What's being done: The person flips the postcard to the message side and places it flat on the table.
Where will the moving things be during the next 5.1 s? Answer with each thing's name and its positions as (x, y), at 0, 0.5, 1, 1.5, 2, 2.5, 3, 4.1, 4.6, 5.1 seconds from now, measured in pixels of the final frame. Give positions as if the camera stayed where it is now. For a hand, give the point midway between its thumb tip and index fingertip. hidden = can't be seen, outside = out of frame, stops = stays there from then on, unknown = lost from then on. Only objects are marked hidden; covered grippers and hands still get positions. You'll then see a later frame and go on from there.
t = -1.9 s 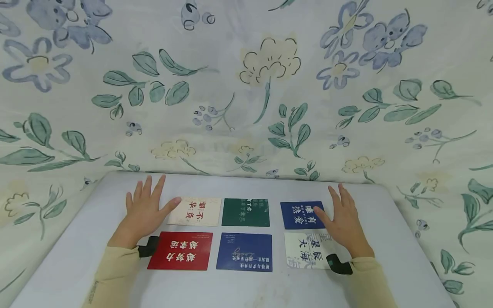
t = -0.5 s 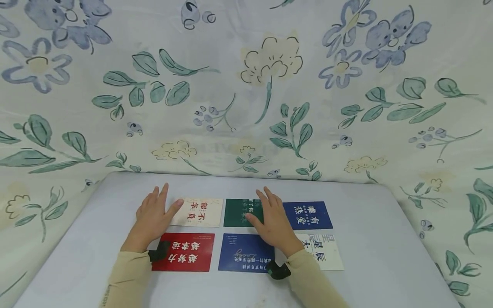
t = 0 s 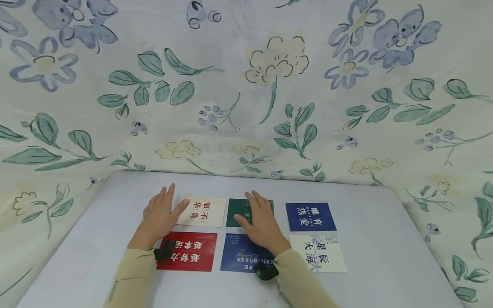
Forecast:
cream postcard with red characters: (200, 211) (200, 211) (200, 211) (200, 211) (200, 211) (200, 209) (198, 206) (196, 199) stops
left hand: (171, 193) (172, 194) (173, 195) (175, 200) (176, 203) (170, 201) (165, 201) (160, 196) (159, 194) (159, 192)
right hand: (228, 203) (219, 202) (213, 202) (207, 204) (204, 207) (209, 204) (210, 202) stops

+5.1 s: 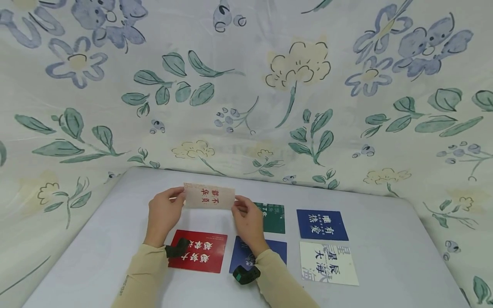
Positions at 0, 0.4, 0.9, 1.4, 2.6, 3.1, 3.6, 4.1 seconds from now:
left hand: (173, 190) (172, 190) (172, 190) (172, 190) (173, 196) (174, 199) (173, 200) (173, 203)

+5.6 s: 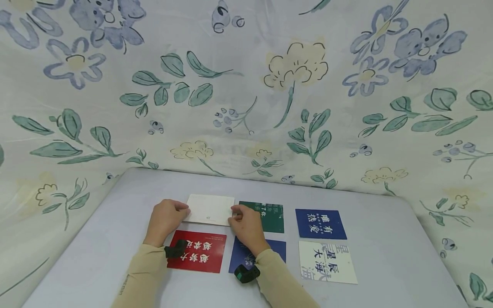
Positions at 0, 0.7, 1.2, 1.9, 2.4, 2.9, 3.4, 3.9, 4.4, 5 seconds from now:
left hand: (177, 209) (178, 210) (177, 210) (176, 208) (177, 207) (174, 214) (164, 226) (166, 234) (167, 237) (168, 238)
right hand: (218, 212) (218, 212) (218, 212) (216, 210) (212, 210) (213, 215) (215, 227) (214, 238) (211, 243) (208, 245)

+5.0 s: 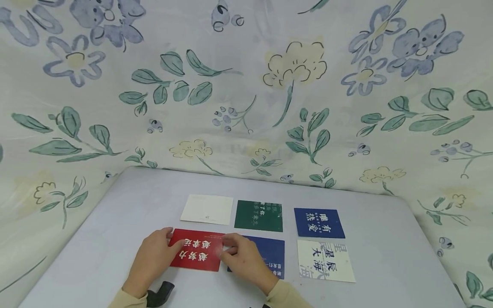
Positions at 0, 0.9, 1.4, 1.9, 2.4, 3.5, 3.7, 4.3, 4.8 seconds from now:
red postcard with white back: (194, 250) (193, 249) (191, 249) (191, 246) (191, 243) (192, 240) (193, 237) (193, 235) (192, 233)
left hand: (167, 236) (166, 235) (163, 234) (161, 232) (159, 229) (159, 226) (159, 225) (157, 223) (152, 222)

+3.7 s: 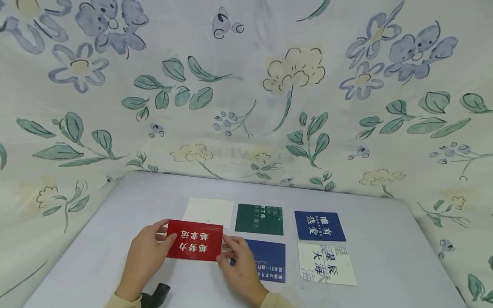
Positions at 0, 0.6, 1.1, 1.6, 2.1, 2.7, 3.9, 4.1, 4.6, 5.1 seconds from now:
left hand: (160, 229) (158, 226) (153, 226) (152, 223) (153, 222) (152, 222) (151, 221) (152, 222) stops
right hand: (208, 242) (208, 242) (208, 241) (210, 239) (211, 238) (210, 239) (211, 239) (211, 238) (215, 234) (215, 235)

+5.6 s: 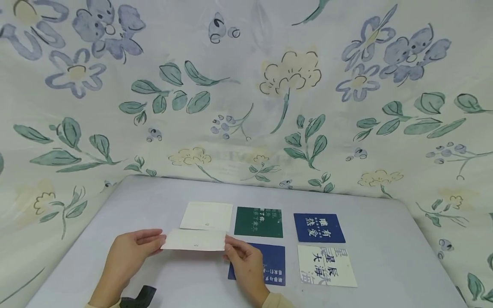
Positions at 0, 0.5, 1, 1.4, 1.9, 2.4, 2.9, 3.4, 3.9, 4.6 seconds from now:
red postcard with white back: (194, 240) (194, 241) (193, 244) (194, 247) (194, 248) (194, 251) stops
left hand: (153, 234) (153, 237) (153, 242) (153, 242) (158, 244) (160, 247) (160, 250) (160, 249) (168, 240) (191, 240)
right hand: (212, 239) (212, 242) (210, 247) (209, 248) (208, 249) (206, 253) (208, 256) (208, 253) (214, 246) (253, 236)

